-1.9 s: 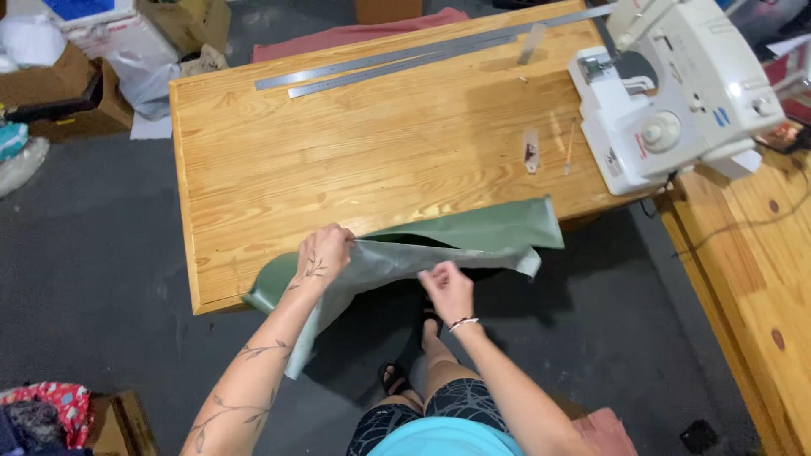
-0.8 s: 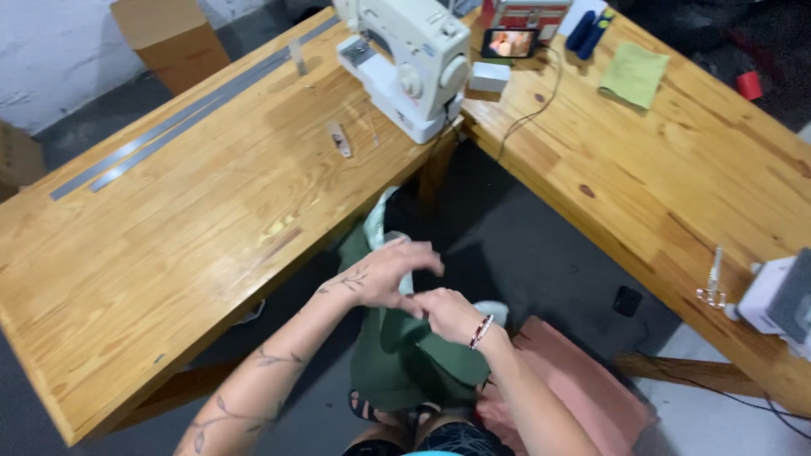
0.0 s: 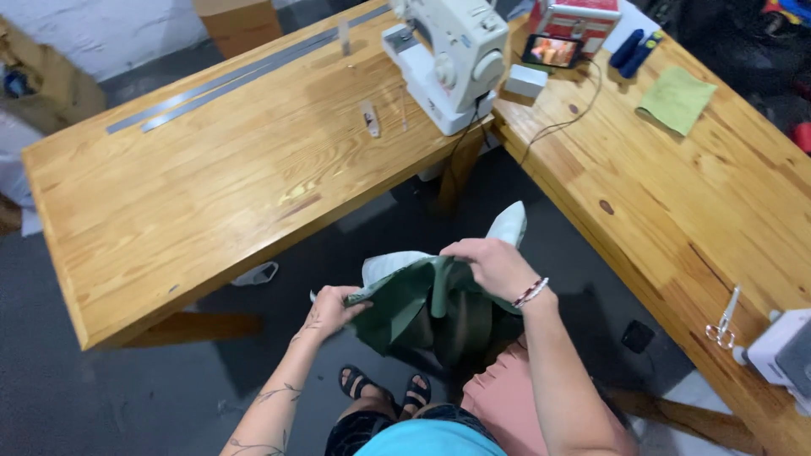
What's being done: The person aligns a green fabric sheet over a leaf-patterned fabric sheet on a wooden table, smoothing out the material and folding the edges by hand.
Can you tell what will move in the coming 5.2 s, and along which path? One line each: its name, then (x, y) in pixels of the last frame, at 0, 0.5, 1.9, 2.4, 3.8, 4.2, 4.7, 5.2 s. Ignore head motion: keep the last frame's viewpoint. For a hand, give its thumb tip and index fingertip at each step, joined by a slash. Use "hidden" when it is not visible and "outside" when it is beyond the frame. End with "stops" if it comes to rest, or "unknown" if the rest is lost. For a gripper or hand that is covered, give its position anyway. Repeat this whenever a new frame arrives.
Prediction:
green fabric sheet: (424, 310) (390, 305) (234, 306) (146, 319) (244, 178) (235, 176) (236, 206) (238, 198)
leaf-patterned fabric sheet: (399, 263) (369, 270) (205, 284) (162, 288) (191, 121) (172, 116) (168, 153) (192, 131)
left hand: (371, 306)/(369, 295) (300, 312)/(312, 289) (47, 342)/(66, 300) outside (117, 154)/(107, 170) (107, 181)/(107, 211) (56, 221)/(64, 232) (58, 202)/(71, 224)
right hand: (471, 256)/(442, 255) (457, 248)/(435, 243) (337, 251)/(352, 249) (319, 218)/(322, 212) (297, 90)/(310, 101) (329, 114)/(320, 114) (357, 124)/(358, 127) (338, 108)/(354, 120)

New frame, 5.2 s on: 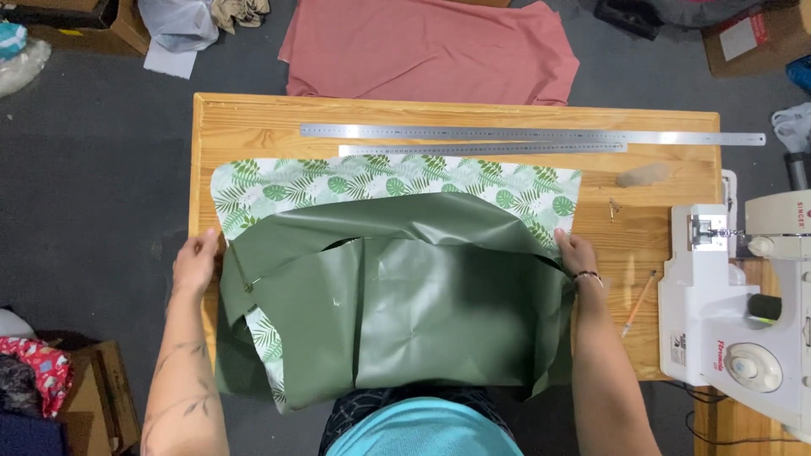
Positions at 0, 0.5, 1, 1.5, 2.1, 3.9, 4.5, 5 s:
green fabric sheet: (395, 304) (397, 307) (410, 303) (408, 299) (428, 302) (383, 299) (394, 273) (407, 261)
leaf-patterned fabric sheet: (387, 181) (395, 189) (388, 188) (391, 184) (421, 156) stops
left hand: (217, 229)/(218, 243) (233, 370)/(225, 397) (266, 404)/(271, 404) (223, 357)/(211, 365) (291, 322)/(280, 331) unknown
right hand: (555, 232)/(558, 245) (564, 323)/(558, 313) (586, 349)/(573, 336) (569, 334)/(565, 324) (603, 299)/(604, 298) (742, 237)/(738, 236) (589, 178)/(593, 178) (568, 283)/(573, 281)

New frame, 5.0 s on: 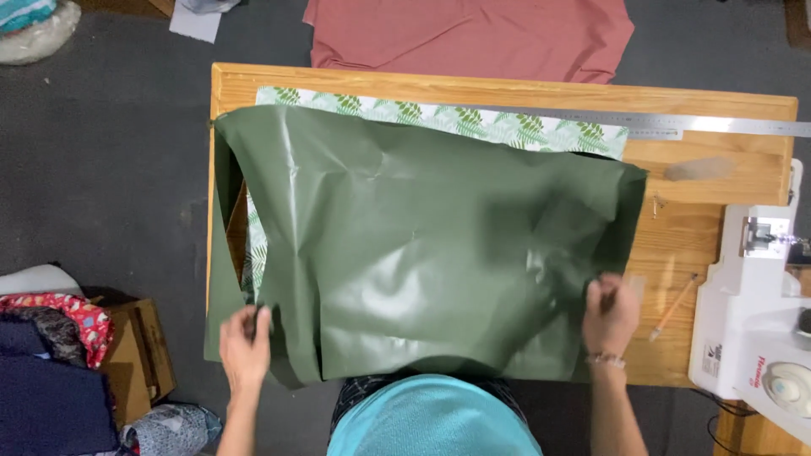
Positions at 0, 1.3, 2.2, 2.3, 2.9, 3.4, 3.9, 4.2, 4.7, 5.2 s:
green fabric sheet: (424, 251) (441, 243) (432, 254) (428, 252) (421, 261) (410, 285) (414, 285) (422, 281) (463, 275) (472, 289)
left hand: (264, 311)/(253, 306) (238, 331)/(235, 344) (255, 350)/(239, 334) (258, 344)/(240, 324) (263, 333)/(242, 317) (250, 367)/(238, 346) (298, 290)/(279, 276) (492, 227)/(503, 200) (611, 213)/(609, 206) (610, 280)/(597, 270)
right hand: (596, 284)/(602, 283) (608, 341)/(608, 343) (594, 330)/(597, 331) (594, 327)/(598, 327) (584, 321)/(598, 324) (574, 342)/(590, 343) (614, 275)/(640, 274) (608, 214)/(648, 184) (621, 233)/(628, 240) (590, 264)/(581, 236)

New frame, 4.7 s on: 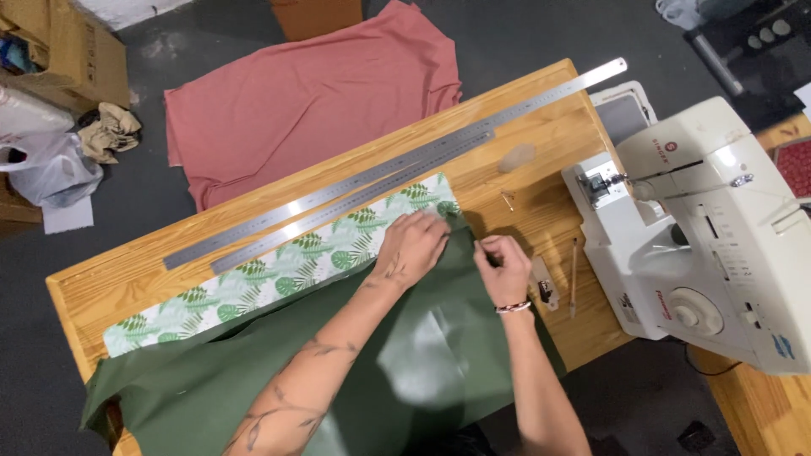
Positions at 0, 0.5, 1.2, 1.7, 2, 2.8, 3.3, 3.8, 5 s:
green fabric sheet: (355, 361) (367, 373) (375, 374) (393, 407) (404, 377) (388, 337) (374, 335) (348, 332) (356, 326)
left hand: (445, 241)/(441, 236) (463, 309)/(455, 303) (474, 276)/(472, 267) (534, 362)/(530, 356) (484, 273)/(481, 264) (449, 207)/(441, 177) (358, 253)/(346, 261) (339, 222)/(334, 232) (451, 214)/(456, 185)
right hand: (475, 247)/(482, 251) (463, 288)/(449, 263) (468, 275)/(468, 265) (527, 365)/(509, 348) (482, 257)/(497, 253) (467, 203)/(461, 196) (443, 206)/(447, 202) (455, 206)/(460, 203) (455, 204)/(460, 209)

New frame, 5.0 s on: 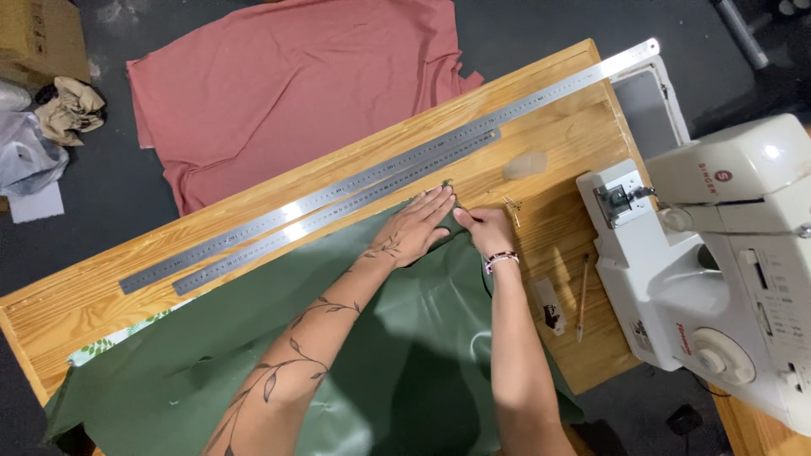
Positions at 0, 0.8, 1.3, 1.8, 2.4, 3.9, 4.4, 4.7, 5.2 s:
leaf-patterned fabric sheet: (120, 336) (120, 336) (120, 336) (120, 336) (120, 336) (222, 290) stops
small sewing pin: hidden hidden hidden (449, 184) (448, 184) (447, 194) (449, 198) (445, 198) (444, 210)
left hand: (448, 232)/(455, 199) (450, 225)/(454, 199) (447, 223)/(449, 197) (443, 220)/(443, 193) (433, 201)/(427, 192) (437, 204)/(437, 192) (441, 211)/(444, 199) stops
right hand: (453, 215)/(458, 219) (485, 197)/(489, 194) (484, 204)/(489, 198) (451, 180)/(452, 176) (447, 191)/(449, 188) (453, 191)/(456, 187) (453, 201)/(457, 196) (453, 201)/(453, 200) (446, 218)/(454, 199)

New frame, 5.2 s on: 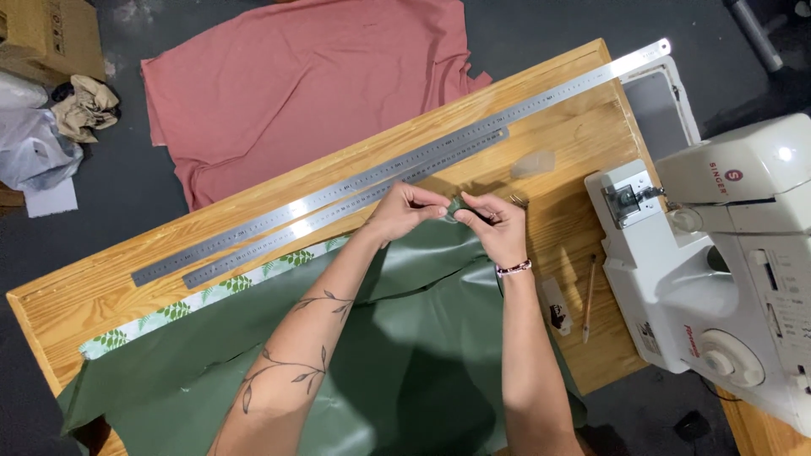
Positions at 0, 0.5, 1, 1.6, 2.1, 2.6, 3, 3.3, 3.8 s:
green fabric sheet: (348, 348) (348, 351) (345, 353) (325, 352) (305, 367) (304, 375) (304, 377) (294, 374) (300, 368)
leaf-patterned fabric sheet: (228, 286) (227, 289) (222, 289) (132, 328) stops
small sewing pin: (452, 209) (457, 208) (459, 202) (456, 185) (456, 185) hidden hidden hidden hidden
left hand: (448, 213)/(453, 200) (448, 218)/(456, 207) (446, 210)/(454, 196) (400, 232)/(399, 211) (336, 249)/(331, 241) (332, 247)/(327, 240) (329, 244)/(330, 238) (325, 243)/(329, 239) (322, 242)/(327, 240)
right hand: (455, 215)/(463, 196) (454, 217)/(459, 205) (458, 209)/(470, 193) (457, 195)/(468, 173) (448, 195)/(450, 182) (420, 214)/(441, 188) (411, 223)/(442, 188) (453, 208)/(464, 194) (526, 220)/(538, 223)

